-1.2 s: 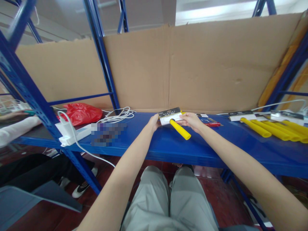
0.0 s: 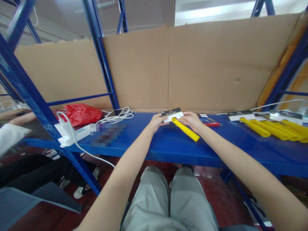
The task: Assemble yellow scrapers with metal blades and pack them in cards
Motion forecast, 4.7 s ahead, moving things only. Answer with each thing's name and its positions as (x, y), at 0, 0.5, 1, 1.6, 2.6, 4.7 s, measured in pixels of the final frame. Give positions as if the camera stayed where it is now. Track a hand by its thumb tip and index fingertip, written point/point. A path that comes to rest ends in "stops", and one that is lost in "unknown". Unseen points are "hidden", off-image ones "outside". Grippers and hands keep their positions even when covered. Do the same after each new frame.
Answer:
left hand: (168, 118)/(168, 115) (167, 118)/(167, 114) (166, 119)/(166, 114) (167, 120)/(167, 115) (167, 118)/(167, 112) (162, 124)/(165, 119)
right hand: (179, 118)/(180, 114) (177, 120)/(180, 114) (173, 121)/(180, 117) (174, 126)/(172, 119) (175, 127)/(170, 123) (256, 113)/(252, 114)

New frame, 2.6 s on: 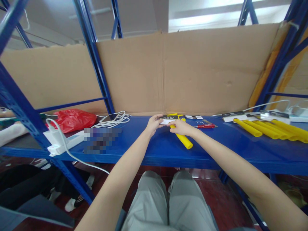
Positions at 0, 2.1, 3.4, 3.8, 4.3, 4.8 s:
yellow scraper: (181, 136) hidden (277, 129) stops
yellow scraper: hidden (173, 120) (168, 119) (159, 121) (154, 124) (154, 129)
left hand: (163, 121)/(163, 115) (159, 127)/(162, 122) (166, 125)/(168, 124) (155, 123)/(153, 123) (156, 124)/(160, 120) (163, 125)/(164, 122)
right hand: (171, 130)/(166, 126) (248, 114)/(244, 115) (205, 117)/(201, 118) (205, 118)/(202, 119) (206, 118)/(203, 120) (209, 120)/(206, 121)

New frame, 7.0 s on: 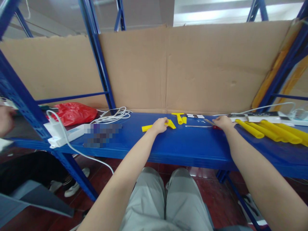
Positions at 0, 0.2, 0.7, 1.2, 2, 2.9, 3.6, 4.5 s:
yellow scraper: (156, 126) (158, 127) (158, 126) (158, 127) (163, 127) (162, 127) (163, 127) (167, 129)
metal scraper blade: (209, 121) (209, 121) (210, 122) (200, 121) (180, 120) (180, 120) (182, 122) (187, 126)
left hand: (166, 125)/(168, 122) (168, 125)/(170, 123) (168, 126)/(170, 123) (168, 126)/(170, 123) (173, 125)/(176, 122) (173, 124)/(178, 120) (176, 125)/(181, 123) (180, 128)/(186, 124)

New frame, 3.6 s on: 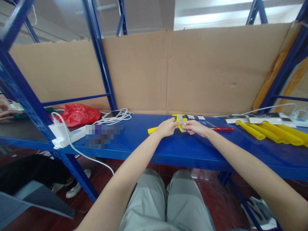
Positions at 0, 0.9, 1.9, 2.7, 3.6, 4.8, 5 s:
metal scraper blade: (182, 123) (187, 127) (180, 125) (180, 125) (181, 126) hidden hidden
yellow plastic clamp plate: hidden hidden (185, 120) (188, 120) hidden (180, 125) (180, 125)
left hand: (176, 126)/(182, 124) (181, 129)/(187, 126) (175, 127)/(178, 124) (175, 128)/(179, 125) (175, 129)/(179, 125) (175, 128)/(177, 118) (175, 129)/(178, 119)
right hand: (180, 127)/(184, 128) (183, 121)/(188, 124) (184, 122)/(187, 120) (190, 122)/(192, 120) unknown

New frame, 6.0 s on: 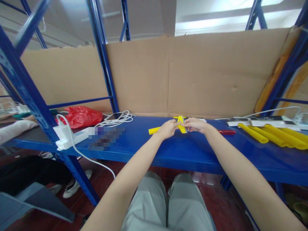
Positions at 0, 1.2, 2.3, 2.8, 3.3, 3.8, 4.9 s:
yellow plastic clamp plate: (182, 126) (183, 129) (186, 131) (186, 132) (186, 132) (186, 132) (180, 123)
left hand: (176, 127)/(181, 123) (178, 130)/(182, 124) (182, 133)/(186, 128) (181, 133)/(186, 128) (182, 133)/(186, 128) (182, 133)/(186, 128) (175, 126)/(177, 117)

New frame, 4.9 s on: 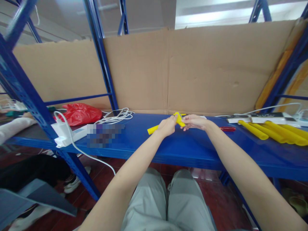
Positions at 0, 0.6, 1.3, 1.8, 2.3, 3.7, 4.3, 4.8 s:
yellow scraper: (164, 126) (153, 119) (164, 134) stops
yellow plastic clamp plate: (180, 120) (149, 103) (171, 121) (172, 121) stops
left hand: (175, 123)/(177, 115) (153, 106)/(153, 107) (173, 127)/(173, 126) (171, 127)/(173, 125) (174, 126)/(174, 124) stops
right hand: (180, 120)/(181, 122) (207, 123)/(206, 123) (205, 124)/(206, 122) (183, 121)/(183, 124) (179, 124)/(178, 126) (179, 123)/(180, 125) (180, 119)/(183, 121) (177, 122)/(179, 122)

